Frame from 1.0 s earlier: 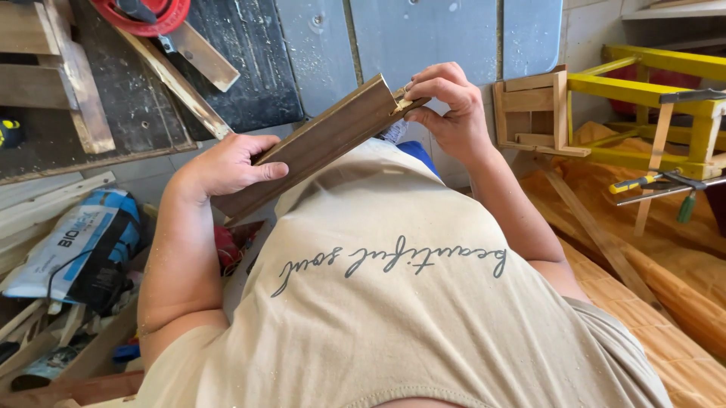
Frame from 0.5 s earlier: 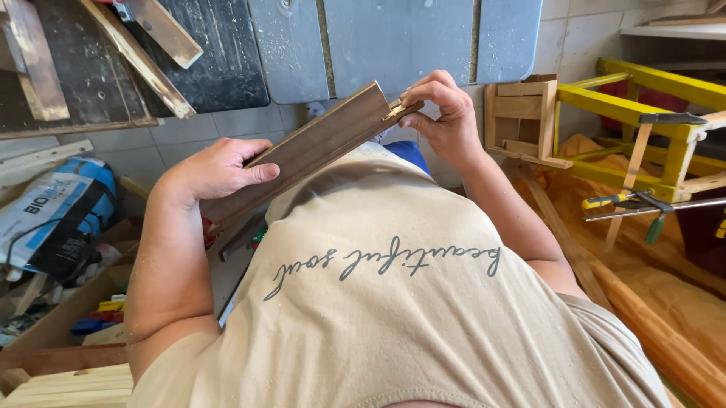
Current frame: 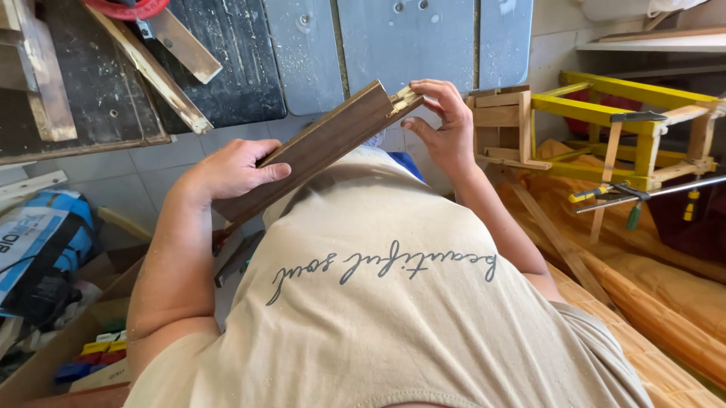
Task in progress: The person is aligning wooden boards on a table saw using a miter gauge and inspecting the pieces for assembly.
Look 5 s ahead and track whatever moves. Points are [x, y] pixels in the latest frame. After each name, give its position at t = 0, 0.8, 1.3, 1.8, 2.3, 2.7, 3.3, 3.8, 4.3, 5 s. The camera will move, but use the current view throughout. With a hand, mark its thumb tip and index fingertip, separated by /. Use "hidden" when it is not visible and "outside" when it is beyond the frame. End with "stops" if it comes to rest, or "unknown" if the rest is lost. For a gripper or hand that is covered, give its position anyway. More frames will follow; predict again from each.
brown L-shaped wooden board: [315, 153] [315, 145] [385, 133] [392, 89] [381, 71] [400, 53] [420, 41] [434, 39] [447, 39] [453, 29]
left hand: [296, 169]/[280, 171] [296, 163]/[284, 160] [367, 160]/[348, 150] [409, 150]/[383, 131] [371, 117]/[355, 106] [394, 104]/[377, 66] [418, 86]/[397, 34] [426, 70]/[406, 17] [430, 68]/[413, 8] [445, 63]/outside
right hand: [398, 119]/[413, 89] [403, 116]/[415, 91] [470, 92]/[494, 57] [378, 116]/[374, 111] [385, 84]/[385, 82] [400, 108]/[413, 86] [424, 96]/[420, 107] [438, 90]/[430, 96] [451, 82]/[456, 98] [459, 75]/[468, 90]

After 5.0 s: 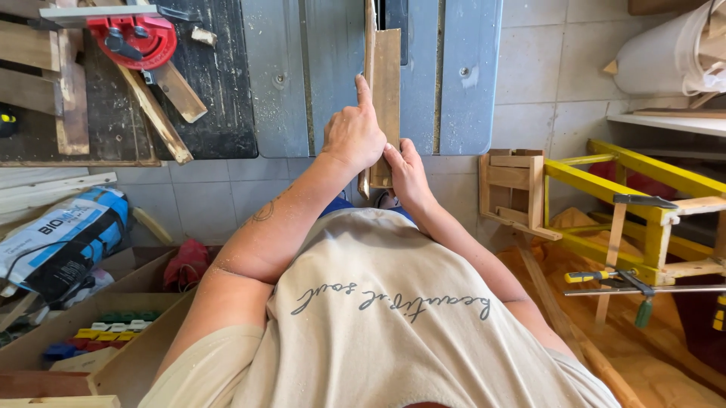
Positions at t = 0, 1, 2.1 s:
left hand: [377, 133]/[357, 76] [376, 122]/[359, 66] [377, 117]/[360, 63]

